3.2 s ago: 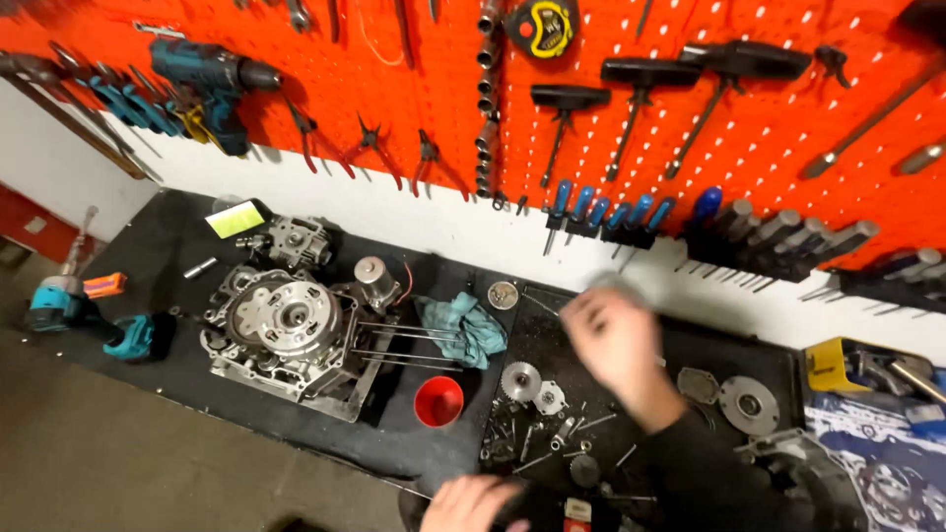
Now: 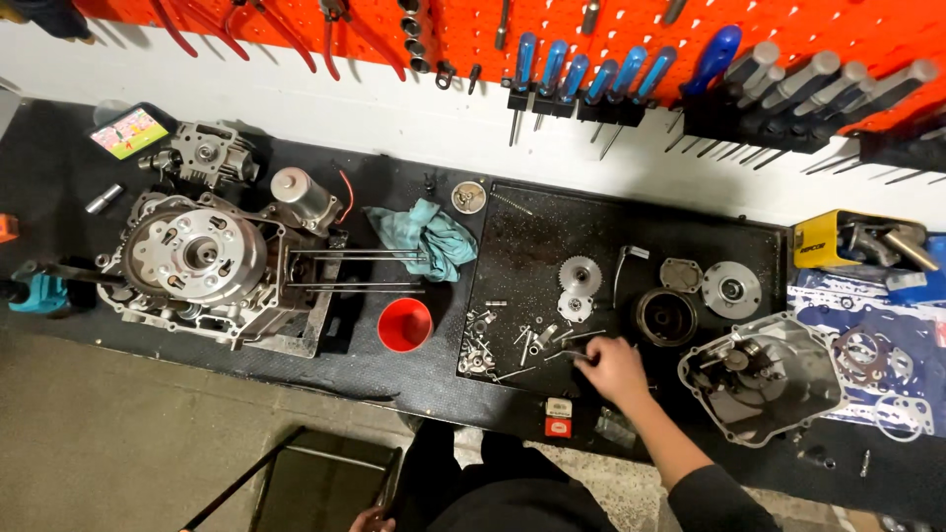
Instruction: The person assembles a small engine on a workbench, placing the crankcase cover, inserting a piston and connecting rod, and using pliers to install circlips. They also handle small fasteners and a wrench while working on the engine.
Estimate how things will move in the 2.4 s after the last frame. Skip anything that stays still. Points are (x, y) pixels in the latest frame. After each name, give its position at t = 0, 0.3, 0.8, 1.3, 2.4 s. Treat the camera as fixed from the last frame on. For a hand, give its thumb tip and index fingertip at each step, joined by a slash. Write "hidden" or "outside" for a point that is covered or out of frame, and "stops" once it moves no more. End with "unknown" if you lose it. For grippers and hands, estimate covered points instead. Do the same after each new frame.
small dark metal engine part: (576, 355) (595, 339) (592, 341) (400, 387) (211, 325)
left hand: (395, 509)/(382, 497) (416, 502)/(408, 485) (409, 498)/(406, 475) (379, 412)/(369, 396) (184, 342)/(187, 323)
right hand: (577, 369)/(591, 358) (605, 358)/(616, 356) (589, 349)/(595, 342) (444, 382)/(441, 382) (241, 337)/(238, 323)

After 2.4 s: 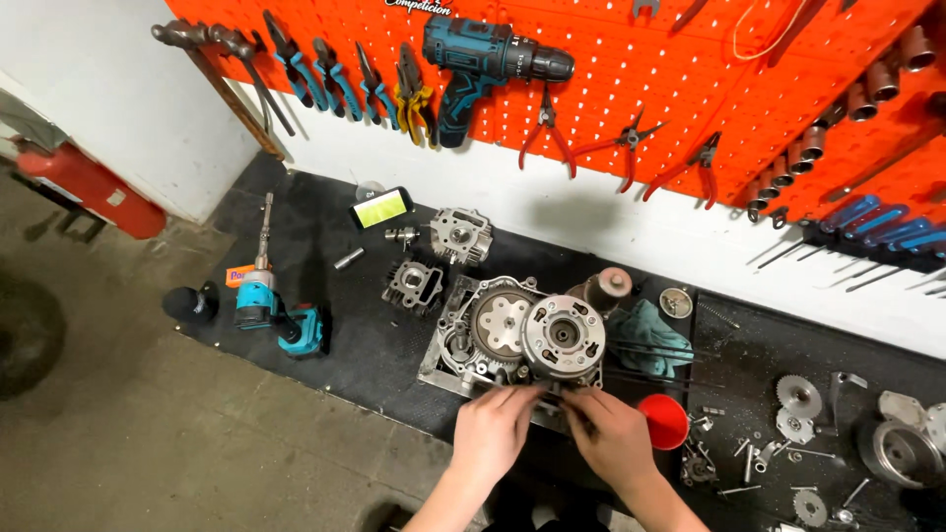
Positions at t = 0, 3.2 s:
red-handled circlip pliers: (547, 127) (459, 440)
left hand: (530, 404)/(541, 386) (437, 468)/(456, 444)
right hand: (565, 407)/(566, 394) (515, 503)/(522, 491)

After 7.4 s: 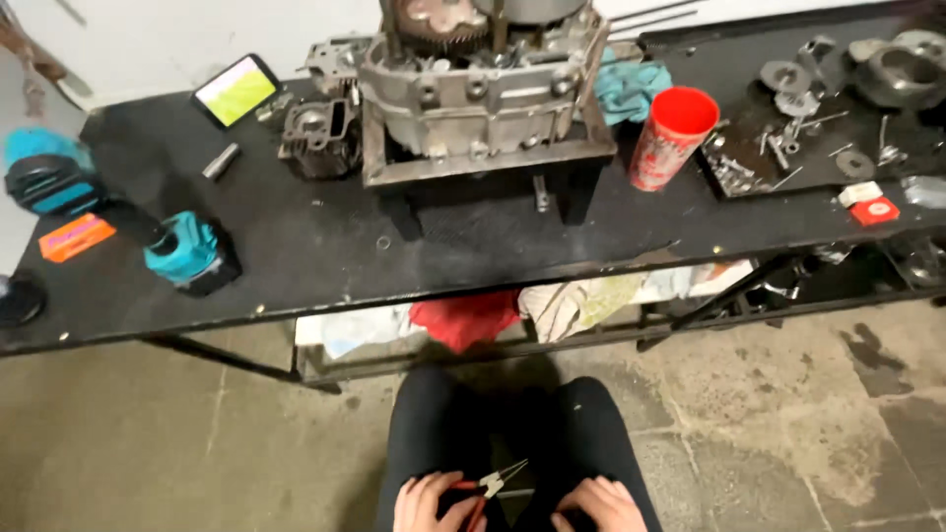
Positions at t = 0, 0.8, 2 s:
red-handled circlip pliers: (485, 488) (478, 452) (471, 456)
left hand: (479, 525)/(471, 510) (477, 479)/(467, 462) (468, 484)/(464, 465)
right hand: (559, 523)/(565, 515) (559, 468)/(563, 459) (534, 473)/(541, 468)

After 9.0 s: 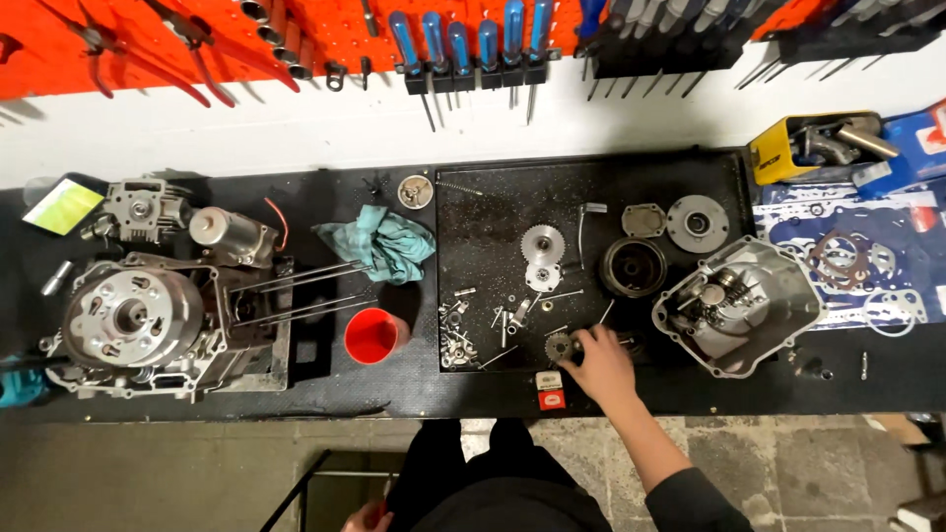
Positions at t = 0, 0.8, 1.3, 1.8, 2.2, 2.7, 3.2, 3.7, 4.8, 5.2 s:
red-handled circlip pliers: (386, 499) (381, 518) (381, 495) (381, 467) (386, 403) (372, 397) stops
tiny metal circlip: hidden hidden hidden hidden (494, 370) (549, 376) (559, 383) (551, 383) (505, 411) (496, 424)
left hand: (394, 507)/(383, 496) (388, 519)/(382, 506) (391, 515)/(382, 501) (387, 489)/(376, 471) (386, 430)/(379, 406) (437, 392)/(432, 373) (462, 358)/(457, 365) (470, 368)/(464, 366) (499, 418)/(499, 410) (491, 424)/(497, 421)
right hand: (564, 363)/(576, 338) (572, 338)/(572, 331) (546, 360)/(551, 353) (502, 376)/(497, 360) (497, 378)/(495, 367) (552, 377)/(546, 371) (563, 387)/(562, 381) (559, 387)/(560, 377) (511, 419)/(509, 410) (503, 433)/(503, 425)

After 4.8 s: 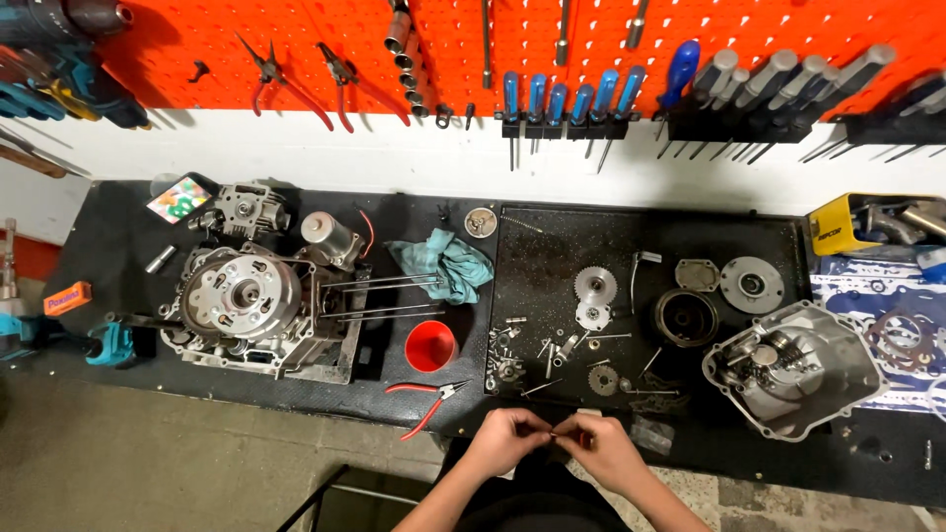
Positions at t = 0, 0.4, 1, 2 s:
tiny metal circlip: (553, 433) (541, 446) (511, 395) (561, 380)
left hand: (546, 439)/(546, 432) (536, 446)/(540, 445) (513, 398)/(510, 393) (427, 434)/(424, 393)
right hand: (560, 441)/(558, 432) (549, 454)/(550, 446) (503, 370)/(505, 364) (569, 386)/(563, 378)

